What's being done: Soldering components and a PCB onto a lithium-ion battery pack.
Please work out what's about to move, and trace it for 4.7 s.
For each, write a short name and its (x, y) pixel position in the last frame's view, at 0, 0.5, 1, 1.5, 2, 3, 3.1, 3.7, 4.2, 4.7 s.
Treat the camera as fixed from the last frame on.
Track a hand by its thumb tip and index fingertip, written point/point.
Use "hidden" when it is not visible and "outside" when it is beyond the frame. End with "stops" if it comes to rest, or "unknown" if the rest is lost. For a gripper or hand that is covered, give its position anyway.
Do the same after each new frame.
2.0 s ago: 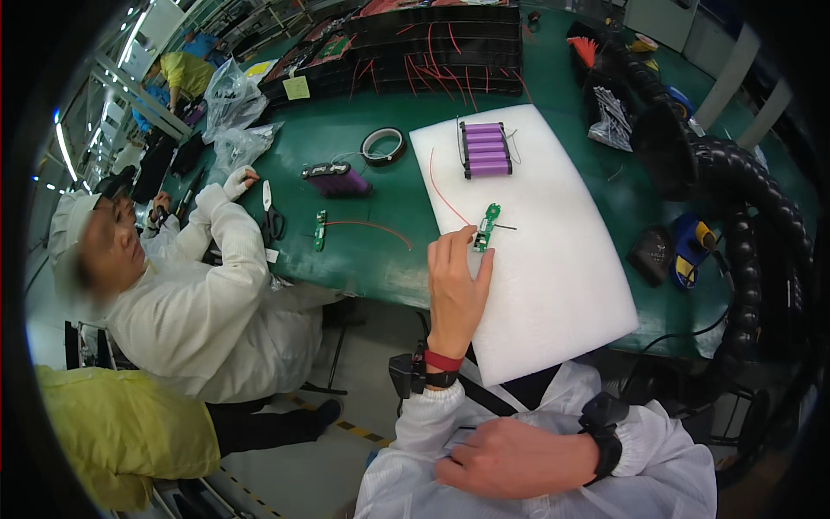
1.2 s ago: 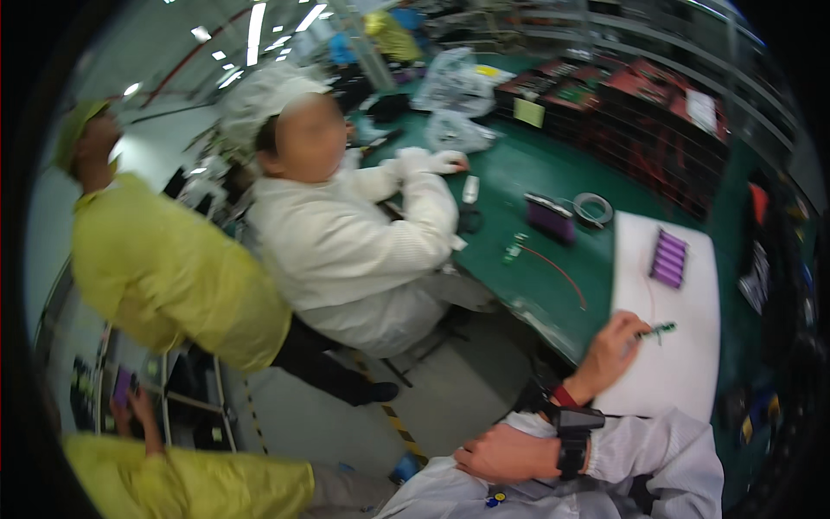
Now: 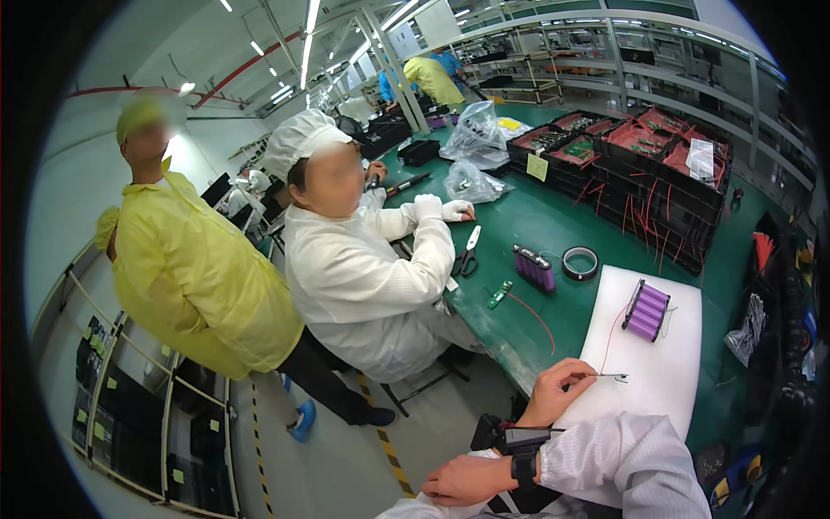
right hand: (437, 501)/(437, 490) (440, 501)/(439, 490) (443, 503)/(446, 492) (444, 501)/(447, 489) (441, 502)/(441, 489) (435, 501)/(437, 488) (435, 502)/(436, 489) (429, 501)/(433, 485) (477, 296)/(469, 291) (692, 159)/(694, 162)

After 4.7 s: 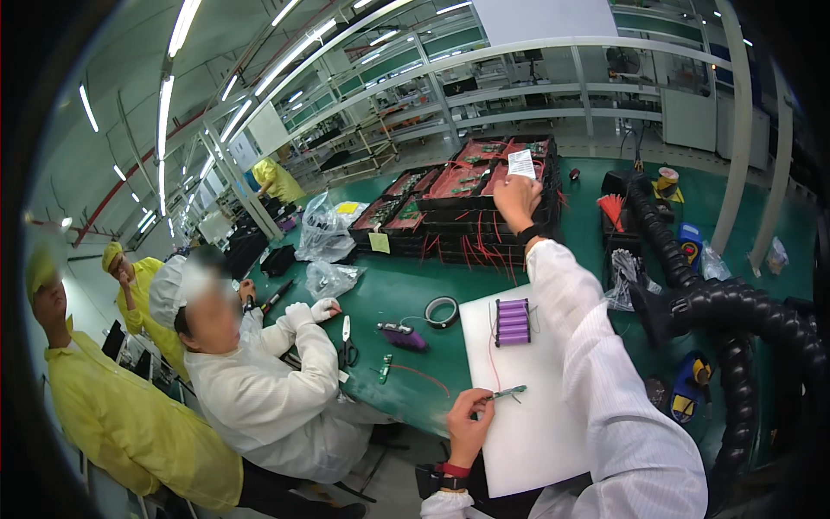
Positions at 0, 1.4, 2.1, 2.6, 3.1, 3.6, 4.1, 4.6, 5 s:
green circuit board with red wire: hidden hidden (467, 172) (449, 189) (442, 196) (443, 198) (447, 203) (439, 210) (438, 211)
right hand: (502, 181)/(505, 182) (524, 159)/(528, 148) (492, 171)/(492, 160) (483, 178)/(472, 170) (483, 181)/(461, 174) (471, 187)/(462, 173) (473, 185)/(466, 172) (468, 187)/(454, 177) unknown

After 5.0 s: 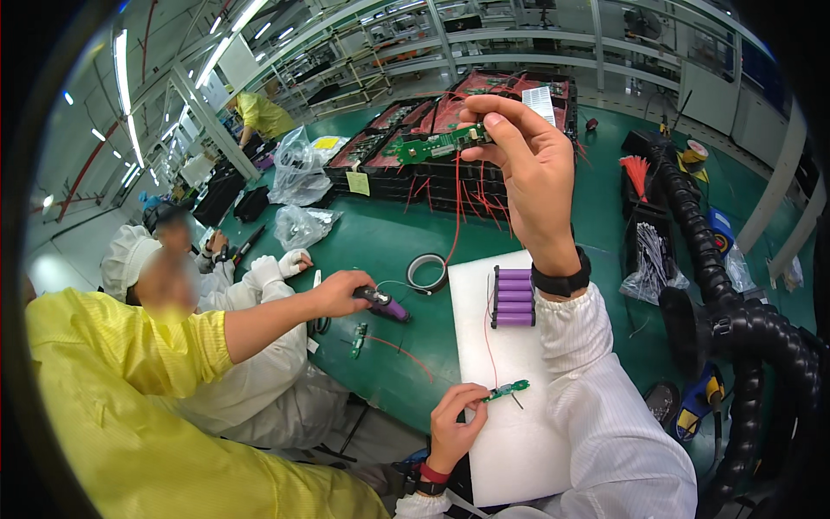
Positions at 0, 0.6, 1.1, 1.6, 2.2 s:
green circuit board with red wire: (445, 144) (444, 145) (443, 146) (436, 151) (465, 138)

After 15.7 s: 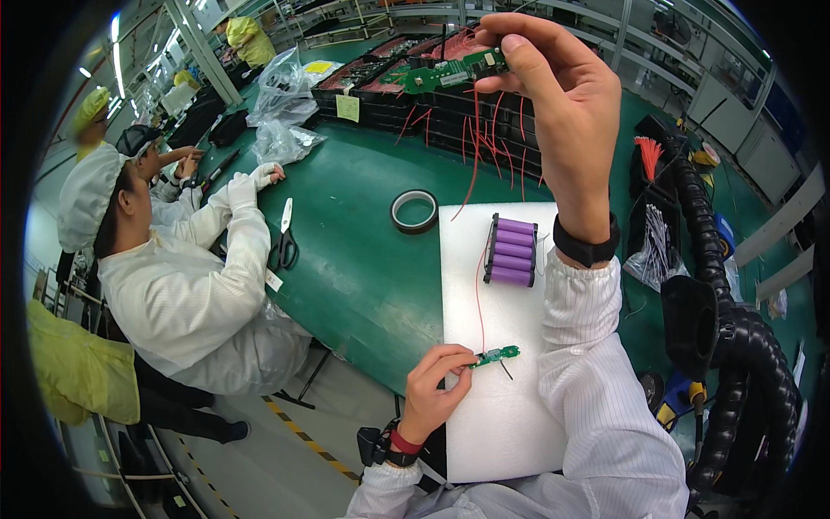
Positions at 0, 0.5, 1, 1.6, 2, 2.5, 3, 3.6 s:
green circuit board with red wire: (453, 73) (480, 45) (569, 73) hidden hidden hidden hidden hidden
right hand: (512, 38)/(486, 24) (538, 28)/(518, 13) (583, 74)/(576, 60) (564, 74)/(569, 56) (546, 62)/(544, 42) (469, 153)/(465, 156) outside/(623, 495) (643, 513)/(638, 488)

